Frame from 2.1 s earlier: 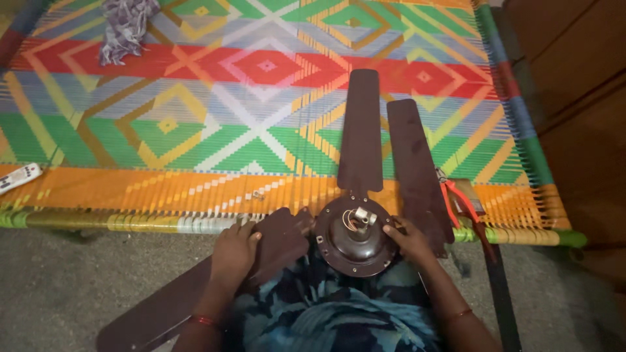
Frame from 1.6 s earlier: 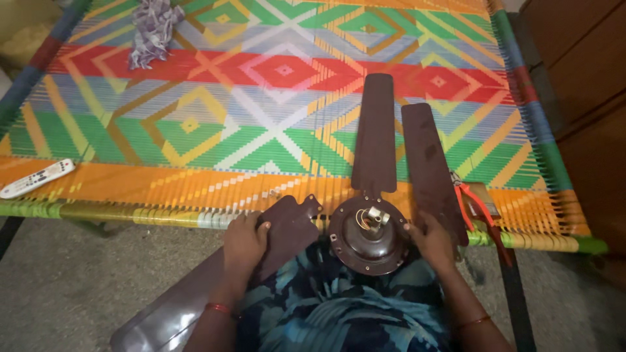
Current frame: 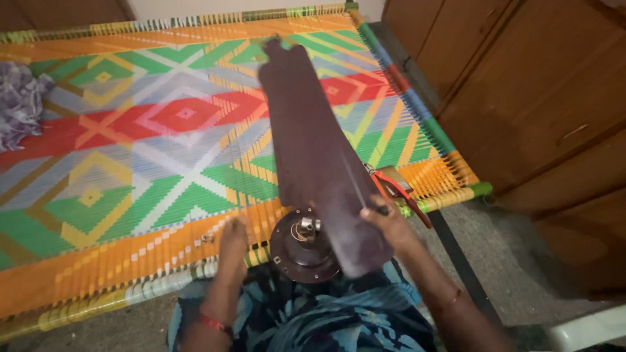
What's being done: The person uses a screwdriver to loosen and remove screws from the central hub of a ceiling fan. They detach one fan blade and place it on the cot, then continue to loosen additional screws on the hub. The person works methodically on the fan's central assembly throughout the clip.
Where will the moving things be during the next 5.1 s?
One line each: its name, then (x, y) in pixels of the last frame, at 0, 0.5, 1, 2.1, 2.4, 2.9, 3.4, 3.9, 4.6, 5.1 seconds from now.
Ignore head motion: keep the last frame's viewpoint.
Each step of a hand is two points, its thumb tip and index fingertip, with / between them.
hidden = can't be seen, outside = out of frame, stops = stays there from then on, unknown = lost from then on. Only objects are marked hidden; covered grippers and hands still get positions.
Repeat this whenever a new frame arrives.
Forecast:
loose brown fan blade: (319, 161) (352, 181) (350, 185) (330, 181) stops
ceiling fan hub with one attached blade: (306, 243) (299, 241) (294, 240) (295, 258) (293, 256) (289, 254) (282, 250) (282, 255) (284, 259) (284, 261)
black-handled screwdriver: (381, 209) hidden hidden (366, 257) (363, 255) (352, 216) (318, 203) (304, 215) (294, 214) (289, 215)
left hand: (241, 217)/(246, 219) (273, 254)/(264, 246) (268, 252)/(258, 241) (275, 263)/(275, 248) (272, 255)/(271, 246) (272, 249)/(267, 251) (275, 244)/(269, 235) (279, 244)/(276, 236) (281, 245)/(283, 230) (282, 246)/(286, 229)
right hand: (363, 211)/(369, 196) (379, 199)/(382, 194) (381, 211)/(383, 201) (329, 241)/(332, 225) (327, 240)/(333, 224) (344, 204)/(344, 185) (317, 203)/(322, 195) (305, 211)/(307, 204) (291, 212)/(294, 205) (285, 217)/(285, 210)

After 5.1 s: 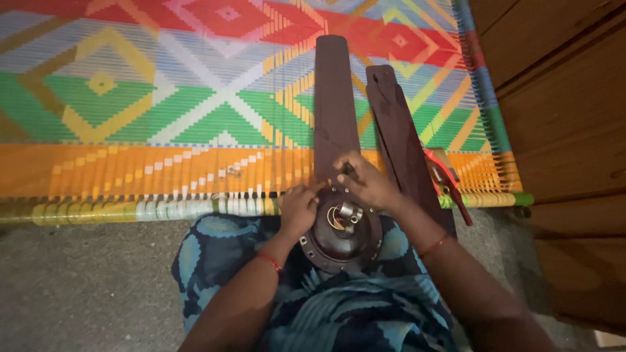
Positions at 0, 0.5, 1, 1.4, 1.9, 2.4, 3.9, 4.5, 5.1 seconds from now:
black-handled screwdriver: (343, 173) (348, 174) (349, 173) (347, 170) (343, 173) (344, 171) (275, 149) (373, 168) (361, 178)
left hand: (317, 200)/(324, 183) (329, 202)/(327, 182) (330, 201)/(325, 180) (329, 202)/(328, 181) (328, 201)/(328, 187) (327, 200)/(328, 183) (325, 187)/(318, 182) (335, 201)/(337, 185) (333, 202)/(334, 184)
right hand: (339, 174)/(340, 167) (355, 166)/(351, 155) (343, 170)/(344, 158) (357, 166)/(349, 155) (347, 168)/(343, 157) (352, 167)/(347, 155) (272, 178)/(266, 173) (373, 170)/(374, 155) (364, 182)/(365, 166)

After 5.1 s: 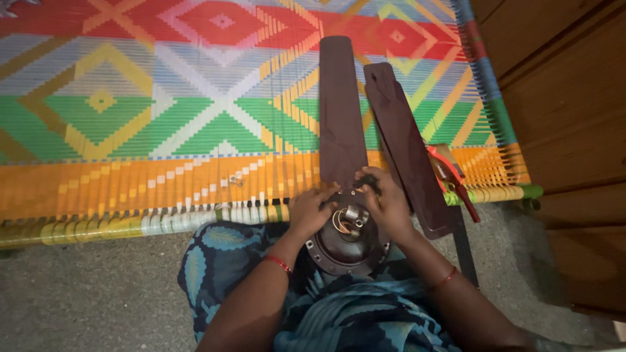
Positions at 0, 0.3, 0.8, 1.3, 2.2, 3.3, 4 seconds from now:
right hand: (366, 186)/(367, 169) (362, 189)/(361, 169) (363, 187)/(356, 168) (364, 186)/(359, 172) (360, 184)/(355, 165) (356, 179)/(356, 163) (352, 179)/(354, 172)

